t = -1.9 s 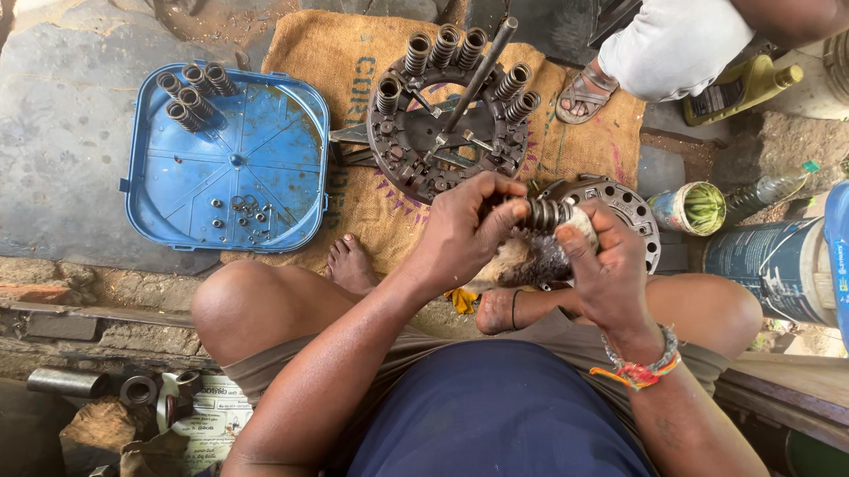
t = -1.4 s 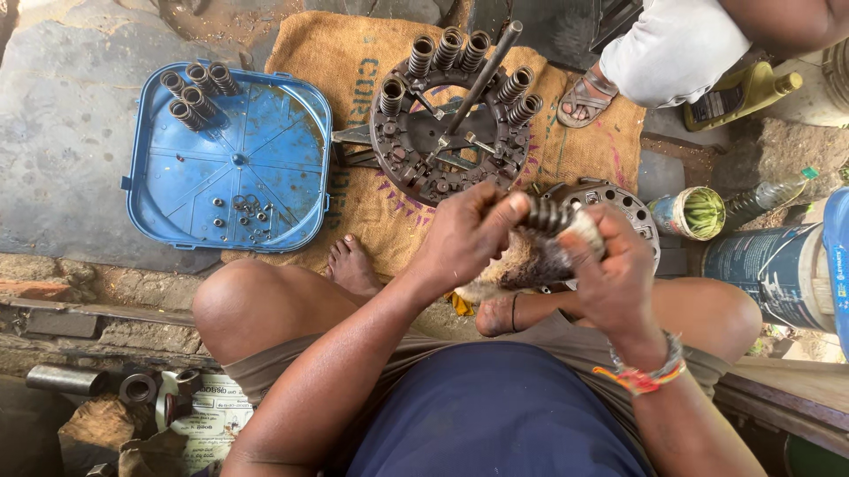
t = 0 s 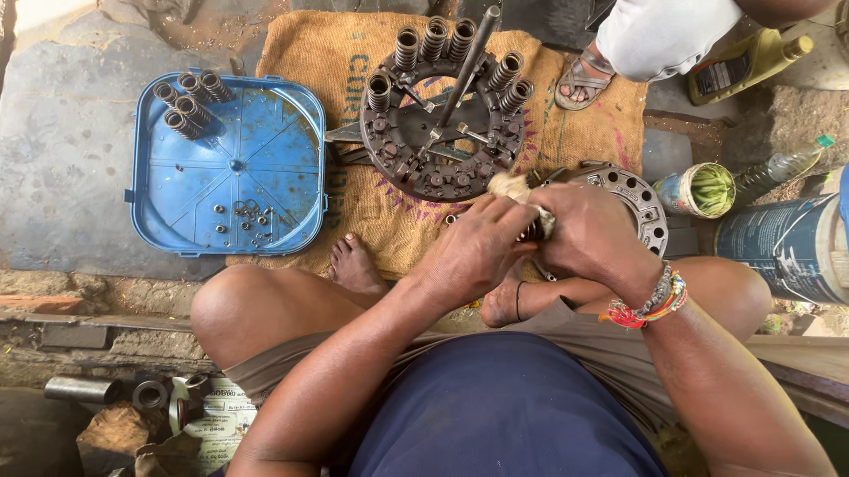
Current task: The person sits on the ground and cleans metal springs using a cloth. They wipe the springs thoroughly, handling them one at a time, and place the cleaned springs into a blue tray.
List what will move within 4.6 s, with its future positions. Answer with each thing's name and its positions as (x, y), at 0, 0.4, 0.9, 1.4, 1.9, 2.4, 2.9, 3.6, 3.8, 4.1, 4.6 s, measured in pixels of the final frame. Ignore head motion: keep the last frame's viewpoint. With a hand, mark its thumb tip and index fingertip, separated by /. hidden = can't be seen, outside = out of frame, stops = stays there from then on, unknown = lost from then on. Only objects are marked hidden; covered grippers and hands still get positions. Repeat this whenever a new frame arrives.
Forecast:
dark metal coil spring: (533, 228) (529, 224) (530, 231) (530, 224) (529, 220) (526, 222) (526, 221) (519, 237) (498, 209) stops
stained striped cloth rag: (523, 203) (528, 202) (533, 218) (525, 208) (523, 202) (538, 214) (543, 219) (502, 294) (551, 272) (579, 236) (549, 254)
left hand: (535, 250)/(534, 209) (520, 241)/(528, 202) (532, 254)/(528, 216) (543, 250)/(520, 214) (540, 240)/(512, 214) (543, 239)/(517, 218) (535, 242)/(532, 202) (510, 217)/(530, 174) (482, 185)/(508, 153) (489, 186)/(509, 170) (496, 211)/(499, 177)
right hand: (538, 244)/(527, 212) (531, 240)/(544, 214) (525, 250)/(535, 222) (534, 245)/(540, 216) (530, 234)/(541, 211) (527, 237)/(543, 217) (527, 240)/(534, 215) (533, 283)/(508, 242) (601, 199)/(576, 193) (581, 202)/(597, 187) (584, 218)/(579, 197)

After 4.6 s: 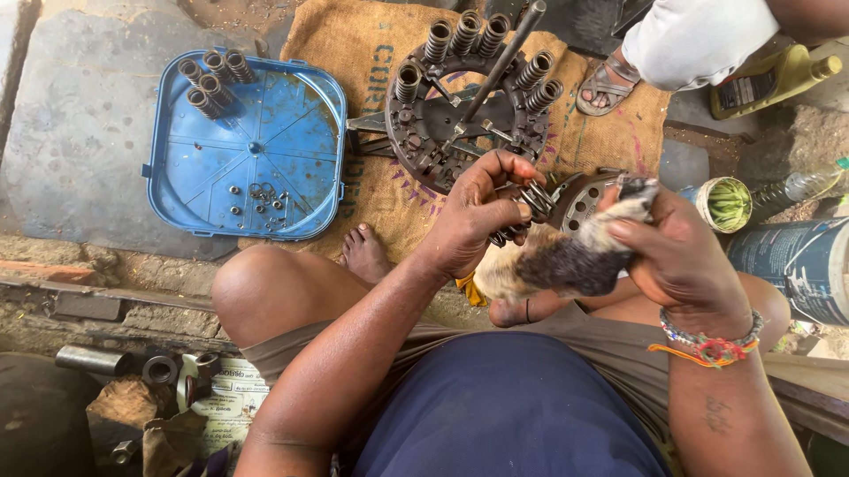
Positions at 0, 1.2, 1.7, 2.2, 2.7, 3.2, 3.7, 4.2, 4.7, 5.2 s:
dark metal coil spring: (523, 212) (523, 206) (524, 235) (554, 193) (551, 195) (559, 191) (558, 185) (550, 195) (547, 192) (543, 168)
stained striped cloth rag: (573, 256) (588, 227) (536, 265) (573, 206) (581, 213) (585, 204) (572, 211) (584, 206) (579, 199) (580, 231)
left hand: (523, 209)/(527, 175) (515, 172)/(519, 163) (514, 191)/(529, 187) (549, 217)/(553, 174) (551, 205)/(545, 177) (545, 193)/(539, 171) (536, 185)/(528, 165) (549, 195)/(541, 177) (537, 209)/(532, 175) (522, 184)/(527, 143)
right hand: (612, 221)/(608, 200) (663, 207)/(640, 194) (542, 283)/(527, 266) (592, 199)/(582, 212) (594, 209)/(583, 207) (582, 213)/(577, 205) (580, 214)/(578, 203) (578, 221)/(577, 212) (573, 220)/(571, 212) (649, 224)/(639, 203)

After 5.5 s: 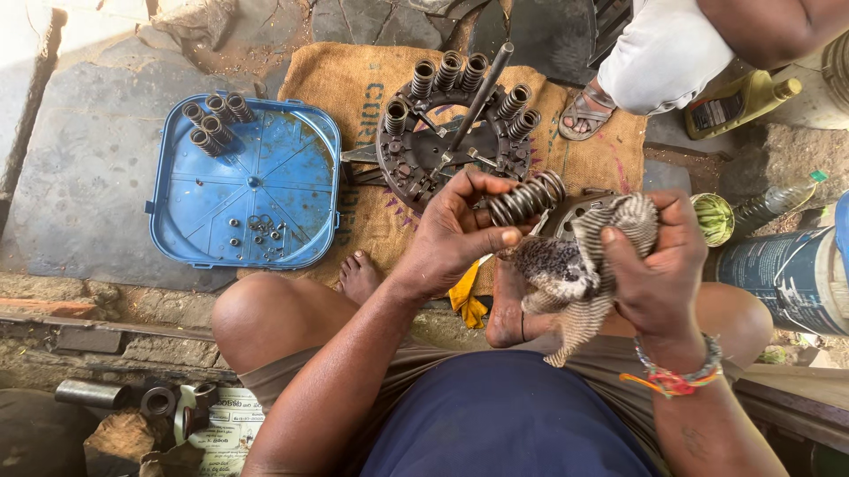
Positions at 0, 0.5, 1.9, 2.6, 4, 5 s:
dark metal coil spring: (525, 200) (538, 238) (535, 252) (540, 251) (533, 253) (530, 245)
left hand: (514, 234)/(503, 192) (552, 291)/(544, 194) (550, 295)/(541, 206) (568, 298)/(537, 202) (552, 282)/(530, 199) (550, 285)/(526, 198)
right hand: (608, 226)/(629, 208) (553, 253)/(569, 242) (561, 246)/(566, 241) (561, 242)/(564, 231) (556, 234)/(557, 232) (565, 229)/(565, 218)

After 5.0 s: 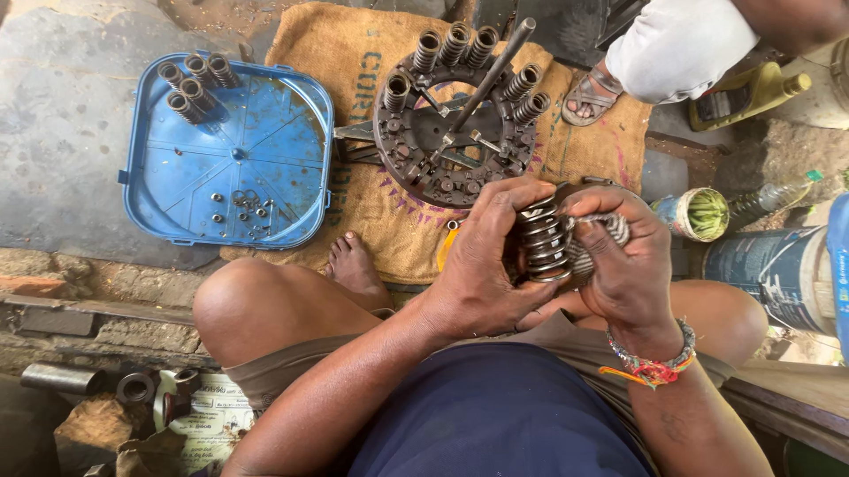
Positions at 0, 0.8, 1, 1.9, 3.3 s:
stained striped cloth rag: (592, 241) (571, 234) (586, 230) (588, 235) (560, 256)
left hand: (559, 280)/(542, 189) (552, 283)/(539, 190) (549, 267)/(538, 171) (556, 279)/(541, 176) (544, 270)/(538, 180)
right hand: (576, 223)/(577, 211) (560, 220)/(560, 210) (566, 207)/(570, 199) (566, 227)/(569, 215) (549, 253)/(548, 242)

